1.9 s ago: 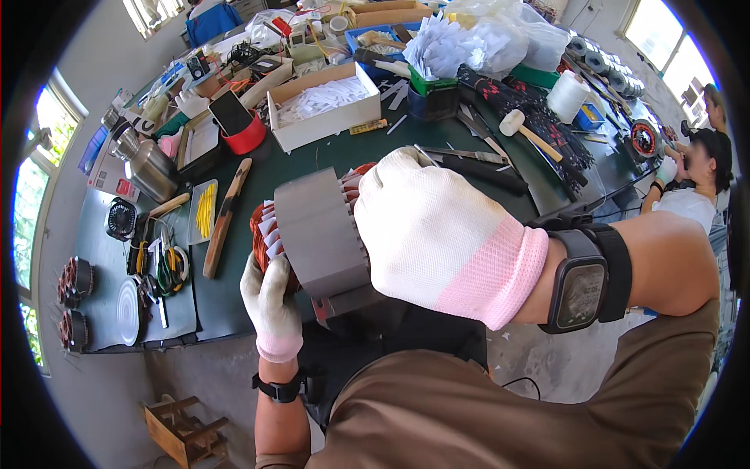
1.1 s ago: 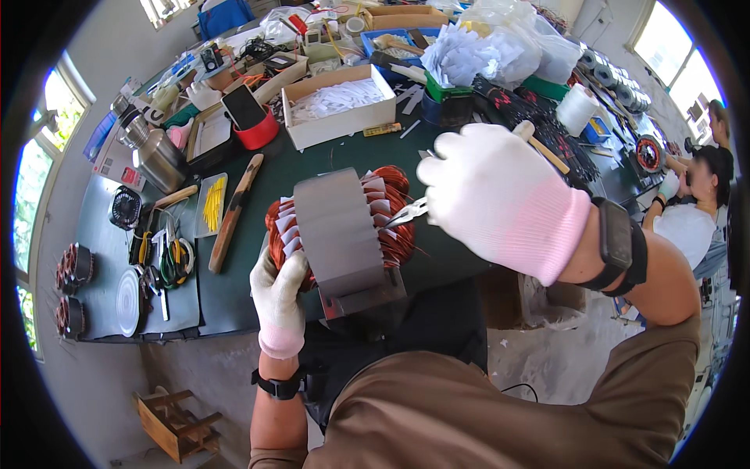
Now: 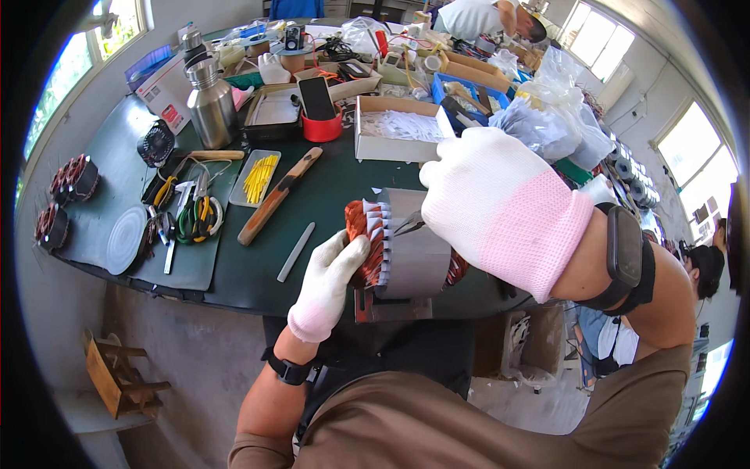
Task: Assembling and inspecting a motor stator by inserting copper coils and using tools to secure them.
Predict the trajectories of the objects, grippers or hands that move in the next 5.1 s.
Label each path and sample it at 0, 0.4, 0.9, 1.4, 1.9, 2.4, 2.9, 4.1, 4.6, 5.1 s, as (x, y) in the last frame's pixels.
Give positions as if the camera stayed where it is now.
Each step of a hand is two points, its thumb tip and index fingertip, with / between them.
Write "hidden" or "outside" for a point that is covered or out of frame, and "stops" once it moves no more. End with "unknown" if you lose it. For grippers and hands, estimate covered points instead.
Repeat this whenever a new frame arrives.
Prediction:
motor stator with copper coils: (410, 244) (400, 257) (399, 251) (400, 241) (389, 241) (396, 240) (400, 240) (406, 243) (401, 245) (399, 246)
needle-nose pliers: (417, 219) (436, 221) (457, 224) (476, 226) (476, 227) (477, 228) (477, 228) hidden hidden hidden
left hand: (362, 239)/(377, 231) (363, 241)/(378, 233) (361, 244)/(377, 237) (359, 245)/(364, 222) (348, 240)/(356, 219) (353, 235)/(362, 217) (350, 235)/(361, 220) (369, 239)/(386, 235) (369, 238)/(381, 234) (359, 251)/(370, 232)
right hand: (455, 222)/(459, 217) (404, 225)/(409, 219) (409, 224)/(416, 221) (504, 238)/(507, 237) (479, 263)/(480, 257) (485, 243)/(485, 242) (501, 241)/(507, 239) (434, 242)/(439, 233) (426, 251)/(434, 242) (441, 248)/(446, 243)

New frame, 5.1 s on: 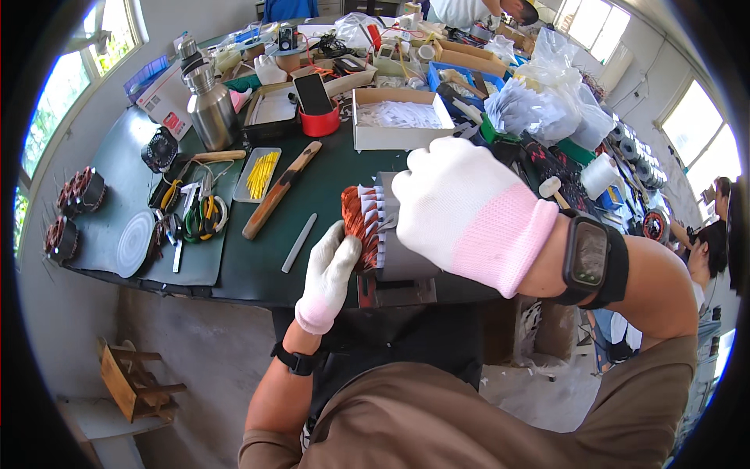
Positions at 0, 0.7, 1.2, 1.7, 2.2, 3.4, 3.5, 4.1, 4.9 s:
left hand: (356, 236)/(367, 218) (354, 221)/(363, 204) (342, 217)/(354, 207) stops
right hand: (434, 225)/(439, 220) (511, 231)/(514, 229) (475, 219)/(477, 216) (469, 212)/(469, 206) (473, 217)/(474, 214) stops

